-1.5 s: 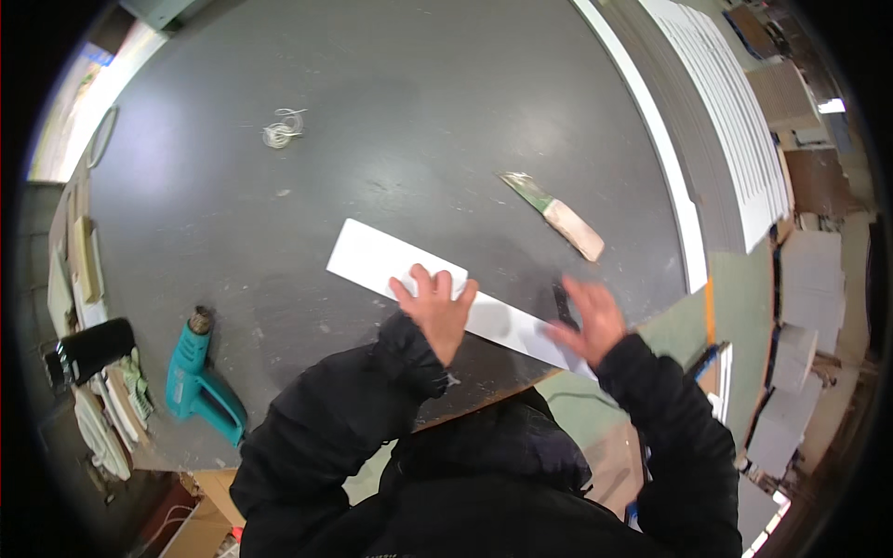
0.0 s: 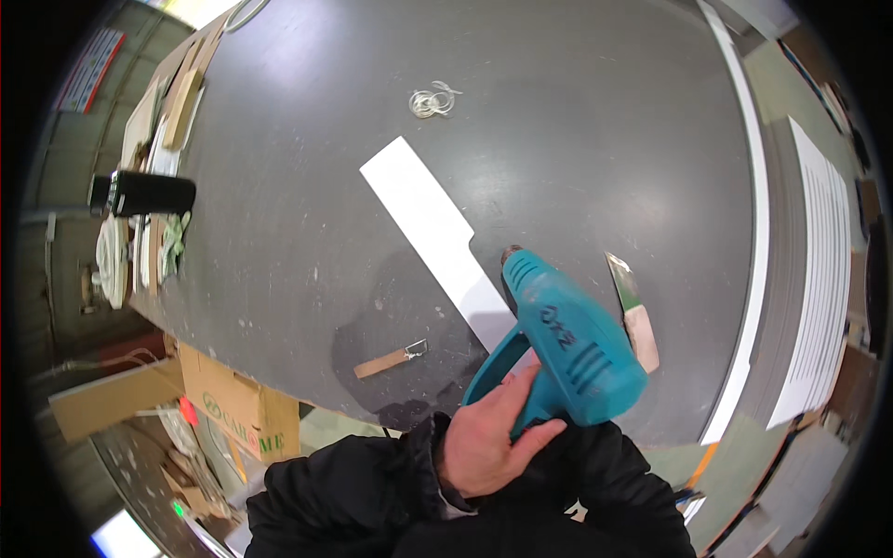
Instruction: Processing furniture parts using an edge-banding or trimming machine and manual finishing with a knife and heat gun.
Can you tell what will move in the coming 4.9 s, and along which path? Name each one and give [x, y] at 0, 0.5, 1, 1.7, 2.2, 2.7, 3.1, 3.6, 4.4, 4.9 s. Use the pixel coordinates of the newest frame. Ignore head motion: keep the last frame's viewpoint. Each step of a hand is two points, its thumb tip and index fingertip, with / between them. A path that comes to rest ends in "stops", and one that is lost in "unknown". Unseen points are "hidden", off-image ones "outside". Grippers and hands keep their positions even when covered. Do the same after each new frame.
white notched board: [446, 251] [449, 246] [453, 248] [451, 247] [456, 249] [456, 250] [461, 245] [383, 282] [279, 506] [324, 531]
teal heat gun: [561, 342] [557, 323] [563, 313] [563, 306] [564, 311] [567, 310] [549, 314] [260, 286] stops
left hand: [561, 427]/[537, 362] [576, 428]/[537, 357] [582, 412]/[541, 347] [584, 405]/[542, 343] [585, 405]/[543, 341] [583, 406]/[545, 345] [543, 412]/[511, 351] [318, 268]/[337, 238] outside/[258, 545] outside/[254, 542]
right hand: [507, 379]/[520, 348] [503, 369]/[515, 339] [503, 369]/[517, 340] [503, 367]/[522, 339] [507, 364]/[527, 336] [512, 358]/[534, 333] [519, 359]/[543, 337] [483, 412]/[506, 374] [392, 534]/[399, 507] outside/[428, 505]

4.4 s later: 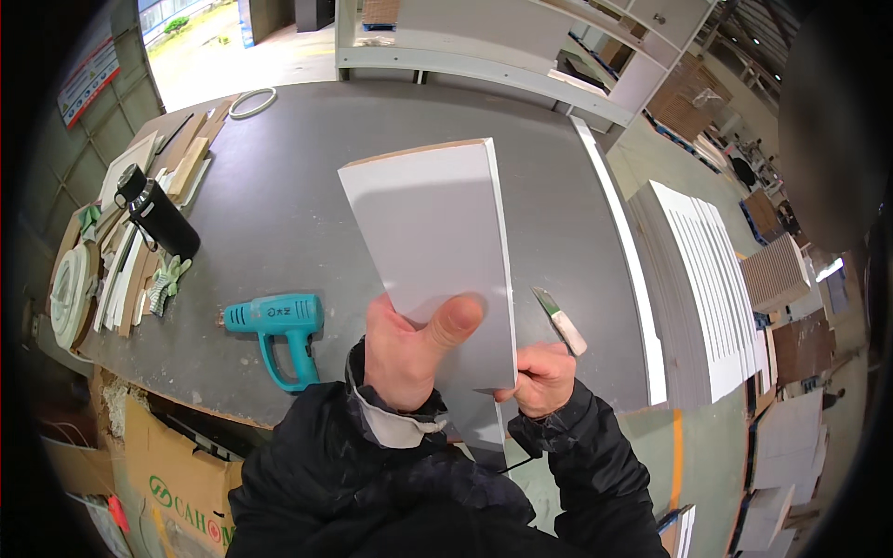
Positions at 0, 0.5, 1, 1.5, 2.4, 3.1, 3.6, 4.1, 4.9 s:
white notched board: [453, 300] [477, 318] [485, 332] [484, 322] [510, 320] [512, 328] [516, 331] [522, 329] [501, 351]
wooden-handled knife: [561, 321] [561, 321] [561, 321] [561, 321] [561, 321] [549, 368] [549, 373] [551, 374] [573, 314]
left hand: [472, 303]/[472, 279] [493, 293]/[479, 262] [512, 310]/[498, 286] [507, 283]/[490, 264] [517, 272]/[504, 268] [512, 293]/[499, 294] [517, 292]/[502, 292] [524, 291]/[512, 292] [495, 282]/[489, 283]
right hand: [491, 381]/[485, 368] [542, 359]/[500, 368] [537, 365]/[519, 388] [542, 338]/[516, 360] [527, 341]/[525, 334] [543, 387]/[536, 357] [539, 400]/[538, 369] [541, 393]/[535, 381] [559, 403]/[585, 375]

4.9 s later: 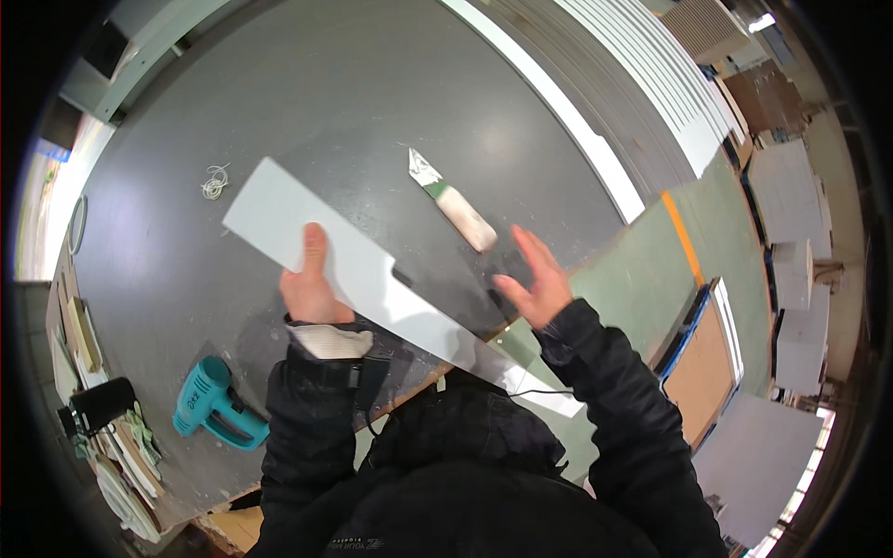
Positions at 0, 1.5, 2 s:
white notched board: [380, 290] [556, 147] [515, 143]
left hand: [311, 224]/[317, 218] [514, 92]/[503, 87] [481, 115]/[460, 95]
right hand: [501, 289]/[518, 238] [616, 278]/[638, 236] [592, 238]/[601, 201]

